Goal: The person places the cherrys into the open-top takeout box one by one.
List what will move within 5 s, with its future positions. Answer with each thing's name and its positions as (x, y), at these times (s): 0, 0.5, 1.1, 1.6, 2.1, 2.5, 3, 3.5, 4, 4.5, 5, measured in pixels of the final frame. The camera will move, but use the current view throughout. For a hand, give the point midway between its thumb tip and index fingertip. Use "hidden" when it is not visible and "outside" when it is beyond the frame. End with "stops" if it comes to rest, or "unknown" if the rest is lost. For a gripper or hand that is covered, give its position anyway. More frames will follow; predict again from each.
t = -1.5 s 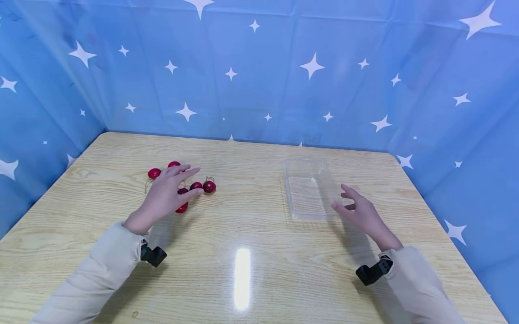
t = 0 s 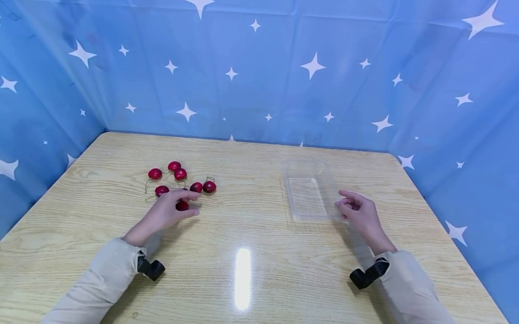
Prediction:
red cherry: (182, 206) (182, 206) (182, 206) (182, 206) (181, 215) (182, 216) (191, 216) (200, 206) (210, 206) (227, 195) (243, 207)
left hand: (205, 204) (206, 206) (204, 206) (202, 206) (201, 205) (201, 202) (203, 201) (207, 198) (217, 196) (233, 186) (252, 197)

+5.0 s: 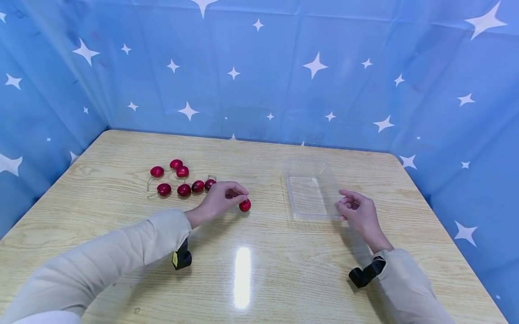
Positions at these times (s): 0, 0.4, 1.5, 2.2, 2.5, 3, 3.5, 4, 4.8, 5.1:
red cherry: (245, 205) (262, 198) (298, 172) (309, 184) (311, 187) (316, 192) (312, 194) (316, 196) stops
left hand: (253, 196) (271, 189) (311, 162) (321, 174) (323, 178) (328, 183) (327, 184) (328, 184) (323, 182) (299, 173)

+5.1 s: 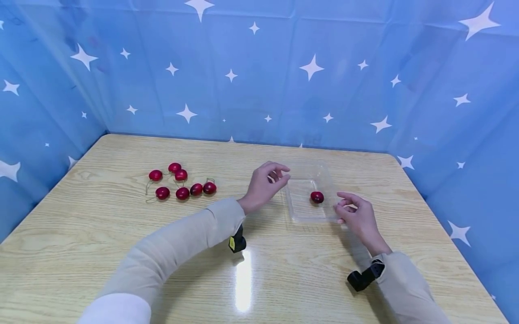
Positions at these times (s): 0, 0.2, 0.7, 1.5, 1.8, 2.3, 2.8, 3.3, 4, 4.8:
left hand: (297, 174) (286, 173) (254, 167) (223, 172) (221, 176) (222, 178) (222, 180) (219, 180) (216, 174) (218, 172)

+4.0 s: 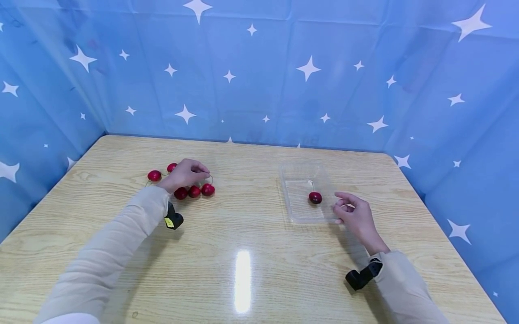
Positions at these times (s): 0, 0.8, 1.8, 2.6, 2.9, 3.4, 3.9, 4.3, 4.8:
pair of red cherries: (201, 191) (207, 187) (222, 186) (244, 195) (254, 194) (265, 184) (277, 177) (290, 172) (298, 170)
left hand: (214, 174) (217, 172) (227, 172) (252, 182) (266, 183) (280, 173) (292, 166) (300, 158) (306, 157)

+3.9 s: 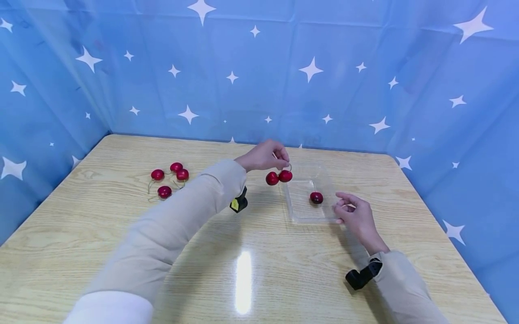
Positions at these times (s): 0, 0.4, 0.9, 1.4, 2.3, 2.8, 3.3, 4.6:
pair of red cherries: (279, 177) (292, 172) (300, 171) (303, 176) (309, 185) (306, 188) (302, 189) (299, 186)
left hand: (294, 166) (302, 159) (308, 158) (310, 163) (317, 174) (317, 175) (316, 175) (299, 176)

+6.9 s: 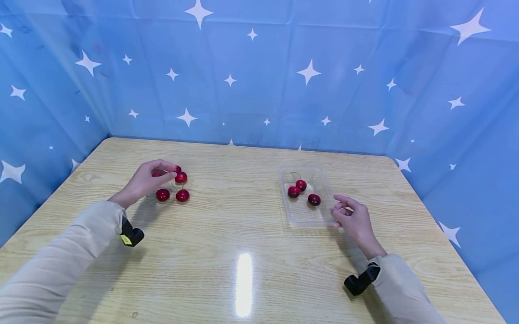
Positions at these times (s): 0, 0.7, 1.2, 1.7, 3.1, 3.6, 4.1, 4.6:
red cherry: (182, 195) (182, 195) (182, 195) (182, 195) (180, 196) (185, 194) (193, 192) (206, 195)
left hand: (181, 172) (179, 181) (182, 188) (182, 188) (184, 184) (189, 184) (195, 185) (207, 187)

